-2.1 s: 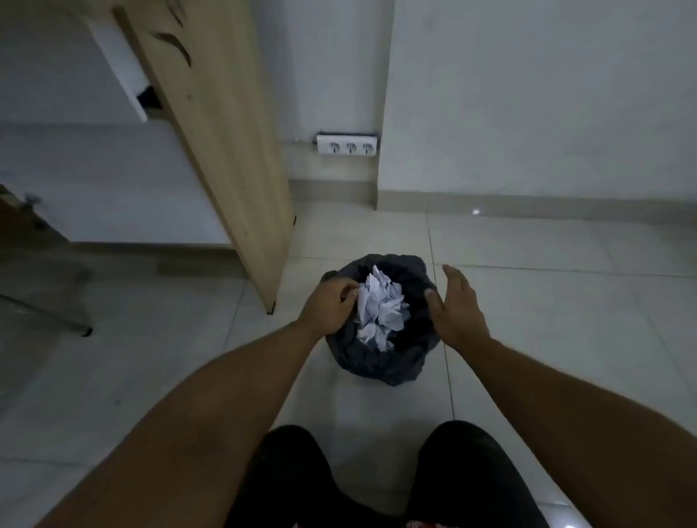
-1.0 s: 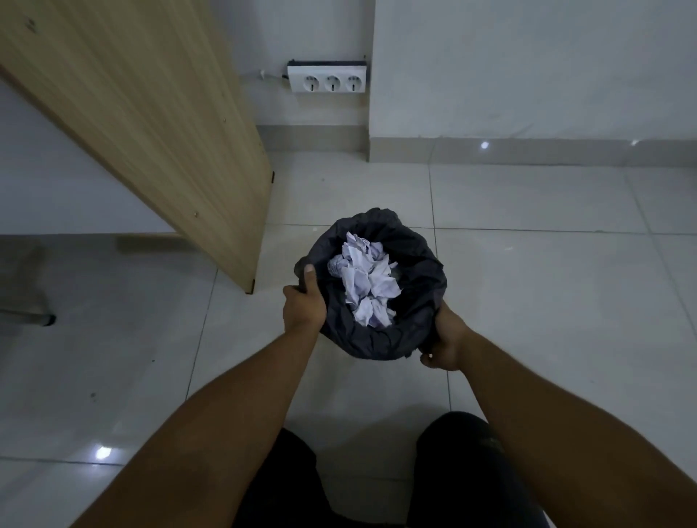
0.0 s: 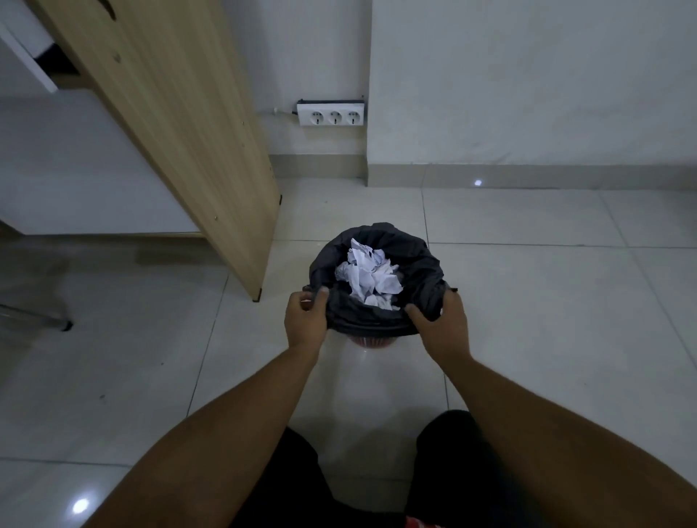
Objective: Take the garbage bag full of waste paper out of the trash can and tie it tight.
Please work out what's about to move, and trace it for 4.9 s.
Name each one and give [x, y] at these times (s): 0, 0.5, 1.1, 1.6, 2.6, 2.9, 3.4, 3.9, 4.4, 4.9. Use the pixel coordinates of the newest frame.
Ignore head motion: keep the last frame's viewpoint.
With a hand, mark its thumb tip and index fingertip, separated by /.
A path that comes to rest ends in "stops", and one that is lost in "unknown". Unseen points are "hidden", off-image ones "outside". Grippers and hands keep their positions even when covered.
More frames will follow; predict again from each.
black garbage bag of waste paper: [377, 281] [385, 281] [386, 281] [384, 275] [391, 273] [397, 278] [390, 266] [385, 273] stops
left hand: [326, 289]/[317, 301] [324, 281]/[326, 287] [342, 237]/[329, 258] [330, 262]/[336, 268] [342, 259]/[351, 264] [332, 255]/[335, 253] [327, 296]/[328, 277] [320, 271]/[310, 269] [329, 296]/[325, 291] [306, 297]/[308, 294]
right hand: [413, 307]/[429, 305] [433, 284]/[439, 284] [474, 237]/[457, 264] [432, 235]/[427, 229] [398, 217]/[394, 210] [440, 233]/[426, 221] [454, 304]/[450, 240] [481, 295]/[466, 284] [461, 279]/[442, 305] [455, 274]/[461, 280]

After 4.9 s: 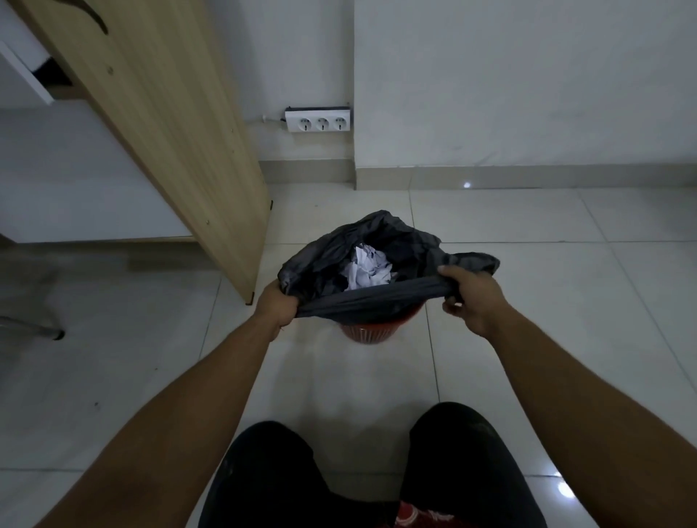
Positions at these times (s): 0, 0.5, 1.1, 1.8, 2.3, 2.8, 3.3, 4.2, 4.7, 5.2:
black garbage bag of waste paper: [372, 272] [363, 264] [364, 265] [377, 280] [377, 295] [377, 290] [376, 307] [375, 312] [380, 303] [382, 311]
left hand: [297, 297]/[300, 294] [293, 270]/[294, 274] [327, 258]/[313, 253] [321, 237]/[341, 237] [351, 242]/[353, 244] [332, 255]/[342, 254] [351, 240]/[360, 247] [386, 279]/[377, 282] [362, 238]/[387, 254] [380, 275]/[387, 259]
right hand: [438, 269]/[445, 275] [427, 234]/[437, 225] [419, 227]/[420, 227] [424, 241]/[417, 235] [392, 270]/[387, 268] [407, 250]/[400, 251] [375, 275]/[374, 263] [365, 275]/[351, 229] [386, 242]/[381, 237] [397, 244]/[389, 237]

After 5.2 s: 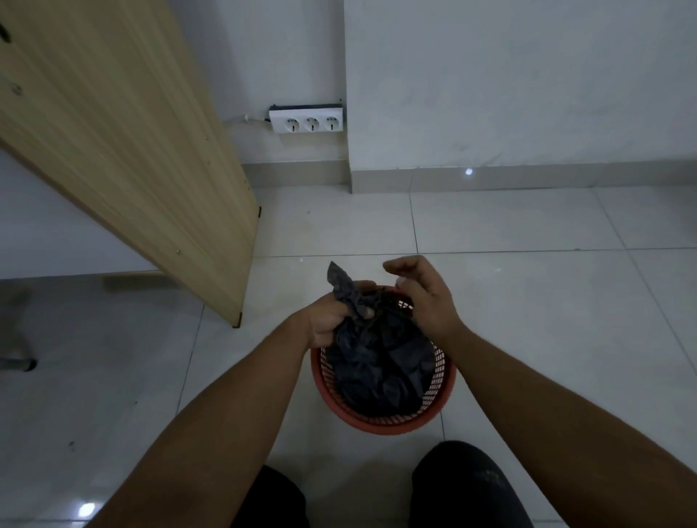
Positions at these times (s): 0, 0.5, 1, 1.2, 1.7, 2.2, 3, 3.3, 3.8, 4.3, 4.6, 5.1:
black garbage bag of waste paper: [380, 359] [373, 365] [372, 365] [371, 365] [370, 368] [365, 366] [366, 367] [363, 369] [363, 379] [365, 375] [364, 369] [370, 367]
left hand: [377, 315]/[386, 293] [375, 303]/[374, 289] [371, 306]/[383, 275] [348, 301]/[362, 287] [327, 335]/[338, 329] [297, 342]/[306, 339] [326, 290]/[340, 300] [332, 305]/[340, 319] [382, 330]/[383, 319] [375, 307]/[369, 322] [358, 297]/[373, 309] [375, 331]/[376, 309]
right hand: [397, 280]/[388, 272] [387, 288]/[373, 298] [394, 297]/[390, 310] [384, 295]/[392, 319] [405, 294]/[415, 315] [442, 293]/[453, 313] [384, 325]/[376, 300] [401, 291]/[393, 290] [355, 304]/[367, 315] [392, 315]/[360, 281] [378, 303]/[383, 303] [394, 320]/[365, 297]

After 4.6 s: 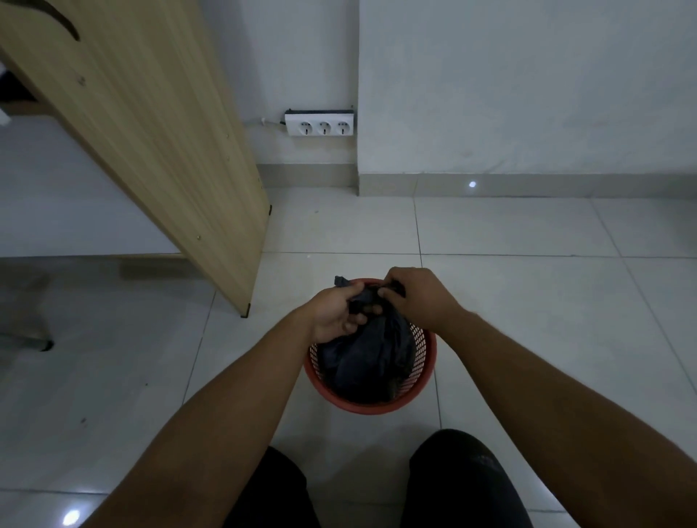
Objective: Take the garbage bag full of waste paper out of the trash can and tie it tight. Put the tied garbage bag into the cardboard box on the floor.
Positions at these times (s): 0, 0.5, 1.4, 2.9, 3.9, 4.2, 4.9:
black garbage bag of waste paper: [367, 351] [373, 348] [361, 360] [350, 350] [377, 288] [375, 298] [285, 419]
left hand: [363, 284]/[377, 297] [379, 315]/[380, 295] [376, 320]/[380, 307] [348, 409]/[308, 318] [370, 356]/[319, 270] [369, 354]/[330, 270] [287, 517]/[230, 367]
right hand: [382, 289]/[387, 290] [396, 306]/[370, 283] [385, 318]/[377, 313] [365, 370]/[357, 312] [418, 264]/[415, 248] [390, 297]/[417, 228] [289, 457]/[317, 316]

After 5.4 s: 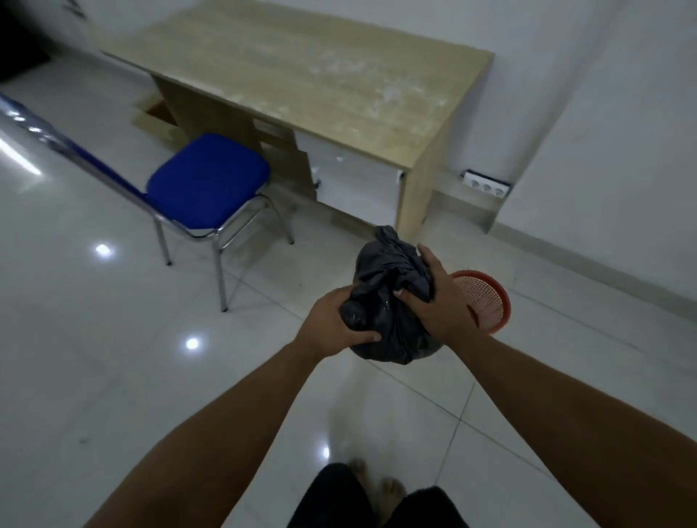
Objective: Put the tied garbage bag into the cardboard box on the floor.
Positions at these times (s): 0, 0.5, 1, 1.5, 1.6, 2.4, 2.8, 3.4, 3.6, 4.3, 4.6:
black garbage bag of waste paper: [390, 299] [210, 310] outside outside outside outside [9, 68] [94, 52] [124, 61] [188, 128] [196, 143]
left hand: [381, 341]/[368, 290] [162, 378]/[119, 284] outside outside outside outside outside [37, 11]/outside [76, 22]/[87, 11] [156, 108]/[166, 87] [164, 124]/[175, 105]
right hand: [395, 289]/[417, 245] [128, 298]/[136, 249] outside outside outside outside outside [36, 10]/outside [75, 20]/outside [161, 98]/[169, 81] [172, 116]/[183, 104]

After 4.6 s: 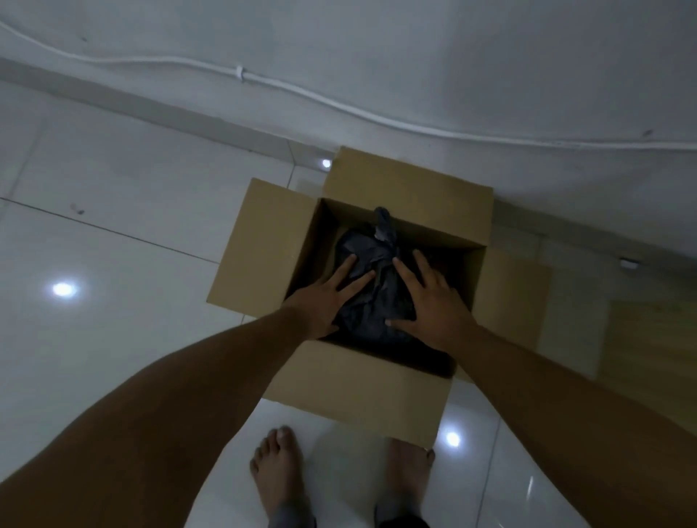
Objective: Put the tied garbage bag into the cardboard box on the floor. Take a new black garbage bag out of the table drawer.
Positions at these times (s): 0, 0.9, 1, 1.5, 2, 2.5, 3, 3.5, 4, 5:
black garbage bag of waste paper: [376, 292] [388, 283] [388, 283] [388, 283] hidden hidden hidden hidden hidden hidden
left hand: [342, 328]/[372, 266] [340, 414]/[395, 201] unknown
right hand: [385, 319]/[397, 255] outside unknown

